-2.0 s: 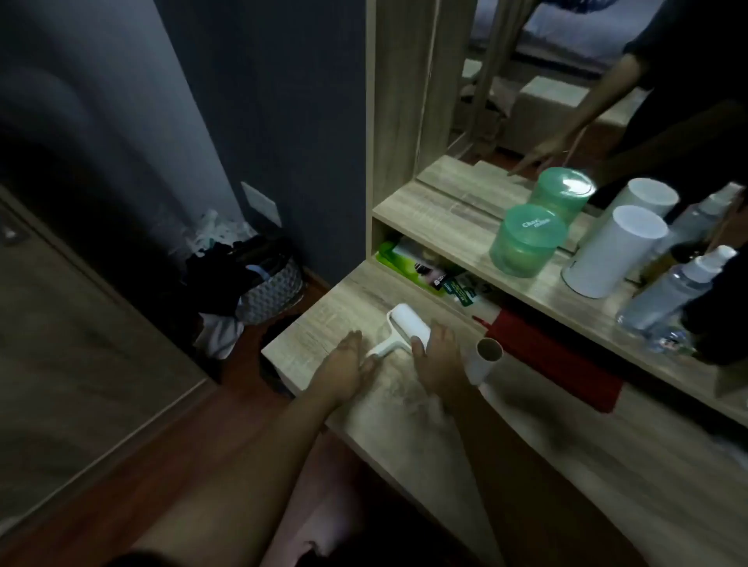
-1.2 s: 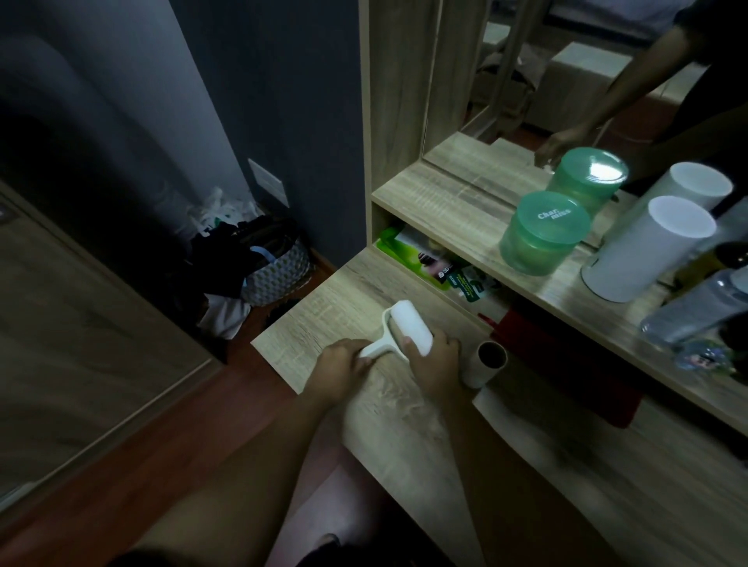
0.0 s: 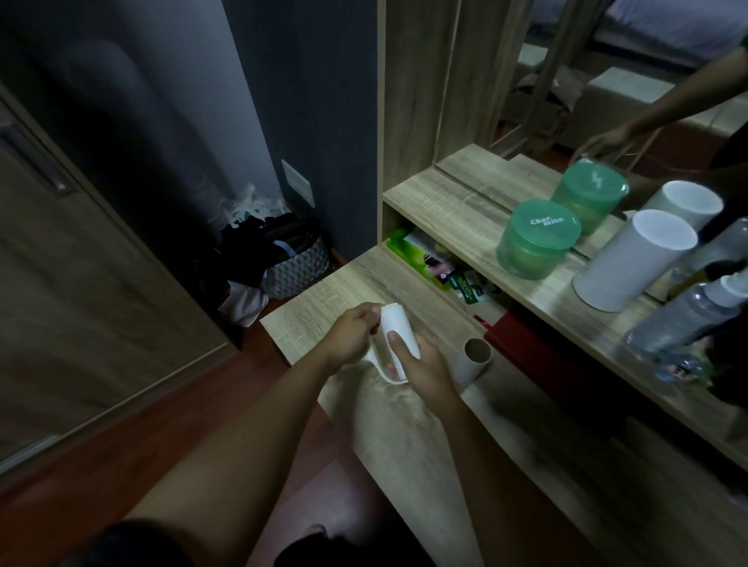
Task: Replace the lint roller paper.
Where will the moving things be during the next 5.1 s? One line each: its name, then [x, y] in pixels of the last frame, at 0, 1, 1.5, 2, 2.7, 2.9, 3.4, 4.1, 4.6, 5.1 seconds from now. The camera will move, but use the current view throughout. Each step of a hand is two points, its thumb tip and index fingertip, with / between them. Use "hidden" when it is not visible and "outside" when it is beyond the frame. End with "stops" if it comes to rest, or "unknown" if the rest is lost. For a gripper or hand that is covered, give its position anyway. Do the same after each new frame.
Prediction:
white lint roller handle: [372, 355] [369, 356] [363, 355] [361, 346] [364, 348] [363, 351] [362, 346] [363, 344] [347, 339] [355, 343]
white lint paper roll: [400, 336] [397, 323] [392, 321] [392, 316] [395, 317] [397, 325] [399, 331] [398, 331] [412, 321] [423, 331]
left hand: [375, 308]/[389, 315] [384, 295]/[381, 319] [379, 293]/[371, 317] [378, 289]/[378, 308] [380, 289]/[384, 303] [386, 292]/[386, 310] [393, 290]/[396, 308] [388, 286]/[394, 296] [366, 279]/[368, 297] [375, 293]/[370, 309]
right hand: [387, 333]/[389, 337] [383, 327]/[391, 329] [378, 323]/[387, 332] [376, 321]/[387, 312] [380, 320]/[392, 315] [381, 326]/[400, 313] [382, 315]/[396, 297] [389, 311]/[400, 296] [411, 298]/[424, 284] [422, 307]/[437, 301]

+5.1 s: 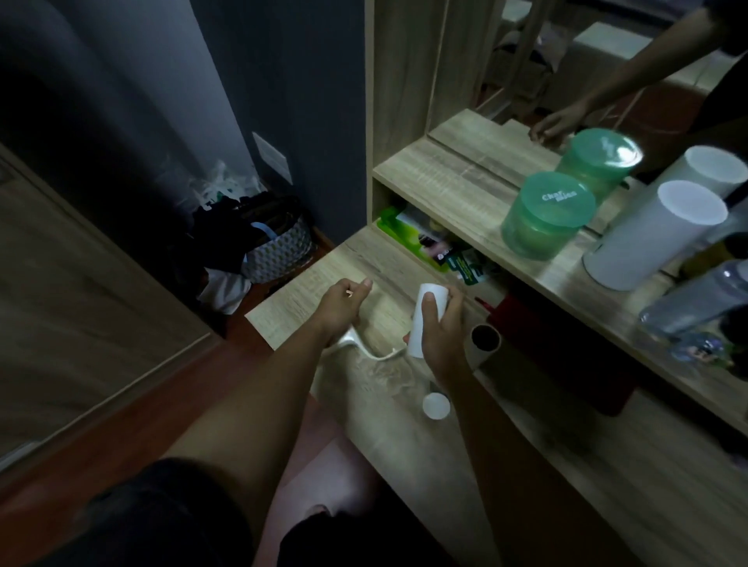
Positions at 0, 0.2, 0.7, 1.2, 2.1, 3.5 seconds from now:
white lint roller handle: [352, 336] [357, 338] [361, 323] [346, 318] stops
white lint paper roll: [427, 319] [428, 336] [431, 337] [426, 339] [433, 354] [473, 381]
round white end cap: hidden hidden hidden hidden [414, 360] [411, 386]
left hand: [370, 280]/[366, 297] [375, 291]/[369, 298] [369, 276]/[361, 276] [411, 278]/[413, 289] [422, 350]/[428, 354] [417, 406]/[419, 362]
right hand: [425, 295]/[439, 286] [432, 310]/[445, 302] [423, 304]/[439, 294] [405, 317]/[427, 305] [417, 377]/[428, 356] [474, 415]/[497, 390]

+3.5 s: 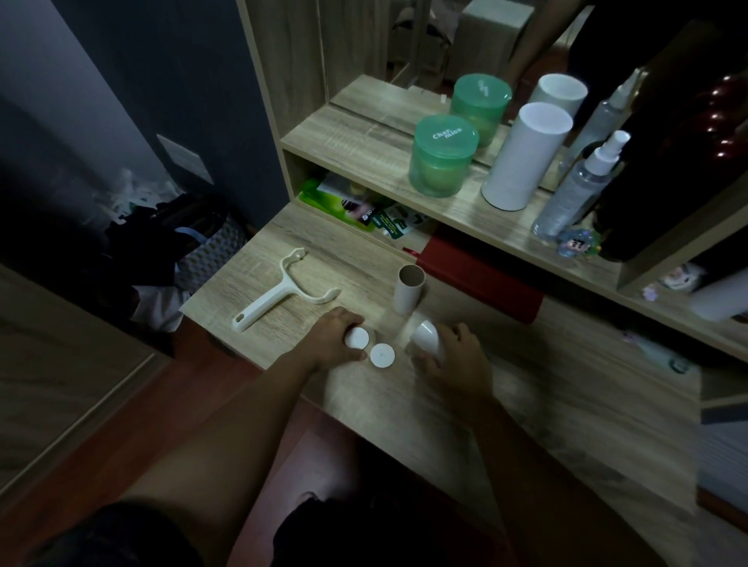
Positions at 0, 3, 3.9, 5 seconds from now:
white lint paper roll: [425, 338] [264, 334] [264, 334] hidden
round white end cap: [356, 338] hidden [300, 335] [360, 339]
left hand: [366, 354]/[361, 316] [166, 290]/[160, 277] [177, 229]/[178, 206] [358, 343]/[369, 309]
right hand: [416, 349]/[433, 324] [199, 291]/[220, 290] [231, 234]/[261, 225] [402, 309]/[412, 253]

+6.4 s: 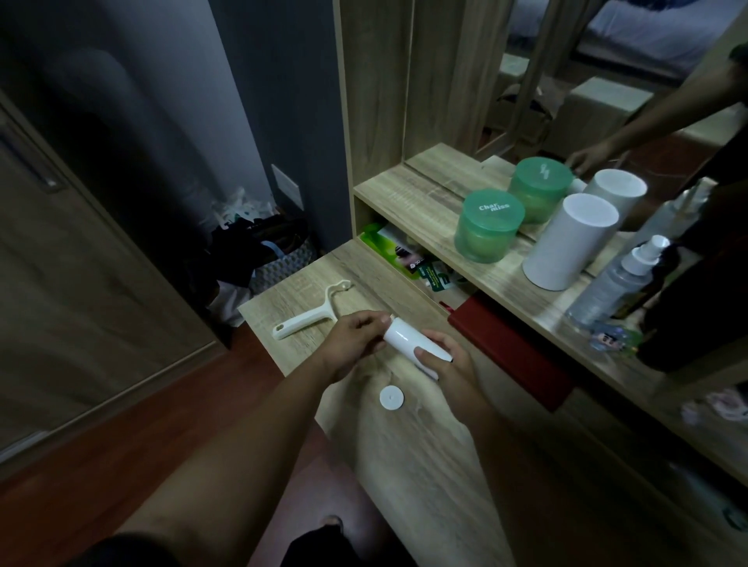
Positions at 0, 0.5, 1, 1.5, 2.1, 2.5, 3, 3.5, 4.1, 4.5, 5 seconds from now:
white lint roller handle: [325, 310] [325, 310] [325, 310] [325, 310] [325, 310] [325, 310] [325, 310] [325, 310] [344, 331] [345, 327] [373, 346]
white lint paper roll: [416, 347] [408, 342] [386, 334] [372, 326] [376, 318] [377, 316] [385, 314] [373, 315] [327, 295] [315, 283] [322, 275]
round white end cap: [392, 397] [392, 397] [392, 397] [392, 394] [400, 335] [402, 328] hidden hidden hidden hidden hidden
round white end cap: [387, 324] [382, 317] [365, 312] [349, 301] [348, 299] [349, 301] hidden hidden hidden hidden hidden
left hand: [388, 319]/[396, 317] [381, 310]/[392, 314] [377, 312]/[375, 313] [362, 300]/[358, 303] [360, 295]/[357, 298] [360, 296]/[358, 302] [365, 311]/[366, 316] [375, 303]/[380, 307] [332, 286]/[337, 280] [320, 275]/[326, 266] [328, 271]/[330, 255]
right hand: [417, 352]/[417, 333] [403, 345]/[404, 326] [380, 348]/[395, 321] [384, 396]/[389, 378] [396, 341]/[411, 323] [397, 335]/[409, 319] [399, 312]/[413, 293] [388, 300]/[391, 293] [357, 314]/[380, 328] [379, 311]/[387, 316] [379, 305]/[377, 296]

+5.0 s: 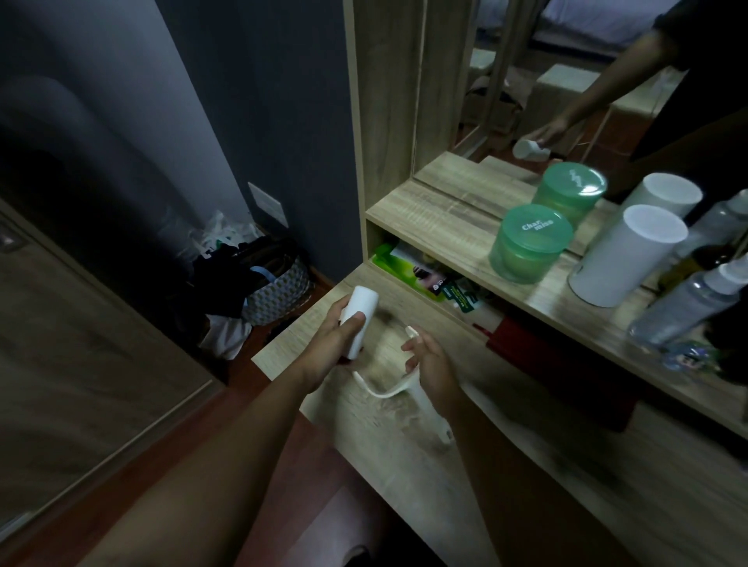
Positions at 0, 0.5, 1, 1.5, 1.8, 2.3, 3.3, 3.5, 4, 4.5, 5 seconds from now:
white lint roller handle: [410, 382] [416, 379] [418, 379] [418, 381] [417, 381] [418, 379] [426, 390] [425, 392] [426, 393] [426, 405] [425, 404]
white lint paper roll: [358, 320] [371, 333] [389, 343] [388, 343] [388, 341] [387, 338] [390, 348] [389, 349] [389, 351] [389, 361] [391, 366]
left hand: [360, 314]/[358, 294] [375, 325]/[373, 312] [387, 332]/[397, 329] [391, 335]/[393, 327] [388, 335]/[390, 327] [398, 331]/[388, 319] [403, 343]/[396, 304] [406, 348]/[401, 309] [407, 358]/[402, 309] [405, 366]/[399, 320] [409, 375]/[405, 325]
right hand: [416, 341]/[409, 329] [413, 323]/[409, 326] [417, 317]/[415, 316] [419, 316]/[415, 314] [421, 318]/[415, 315] [420, 315]/[412, 310] [424, 319]/[414, 312] [425, 320]/[414, 314] [428, 321]/[419, 314] [424, 328]/[416, 320] [419, 330]/[409, 322]

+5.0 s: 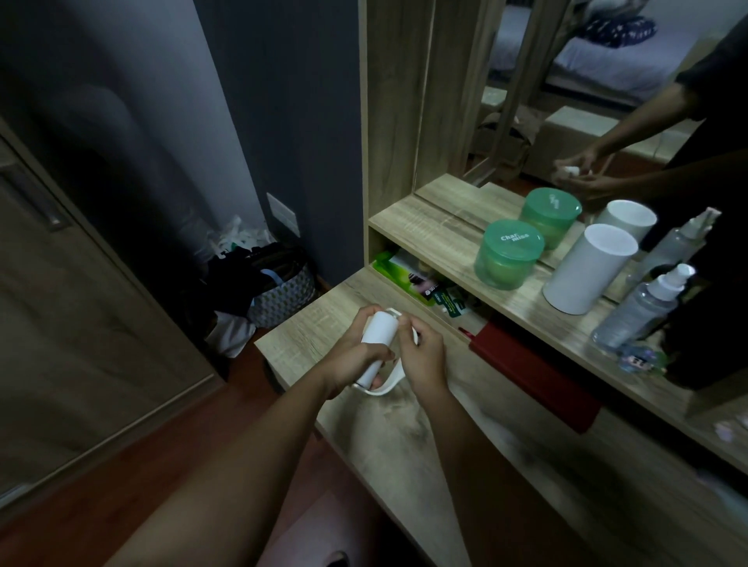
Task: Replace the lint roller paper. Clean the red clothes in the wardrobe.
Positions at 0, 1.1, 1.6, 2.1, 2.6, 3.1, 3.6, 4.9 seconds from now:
white lint roller handle: [399, 371] [386, 373] [377, 365] [391, 350] [392, 345] [391, 341] [376, 313] [69, 182]
white lint paper roll: [375, 346] [362, 348] [353, 340] [370, 327] [376, 316] [370, 314] [349, 286] [41, 161]
left hand: [391, 355]/[391, 312] [372, 358]/[376, 312] [368, 349]/[371, 303] [373, 317]/[363, 302] [353, 337]/[361, 308] [340, 312]/[352, 310] [296, 271]/[315, 286] [15, 217]/[13, 201]
right hand: [403, 319]/[396, 314] [392, 328]/[383, 321] [387, 323]/[379, 311] [386, 358]/[384, 346] [386, 354]/[384, 342] [383, 350]/[380, 335] [370, 324]/[366, 334] [62, 187]/[65, 201]

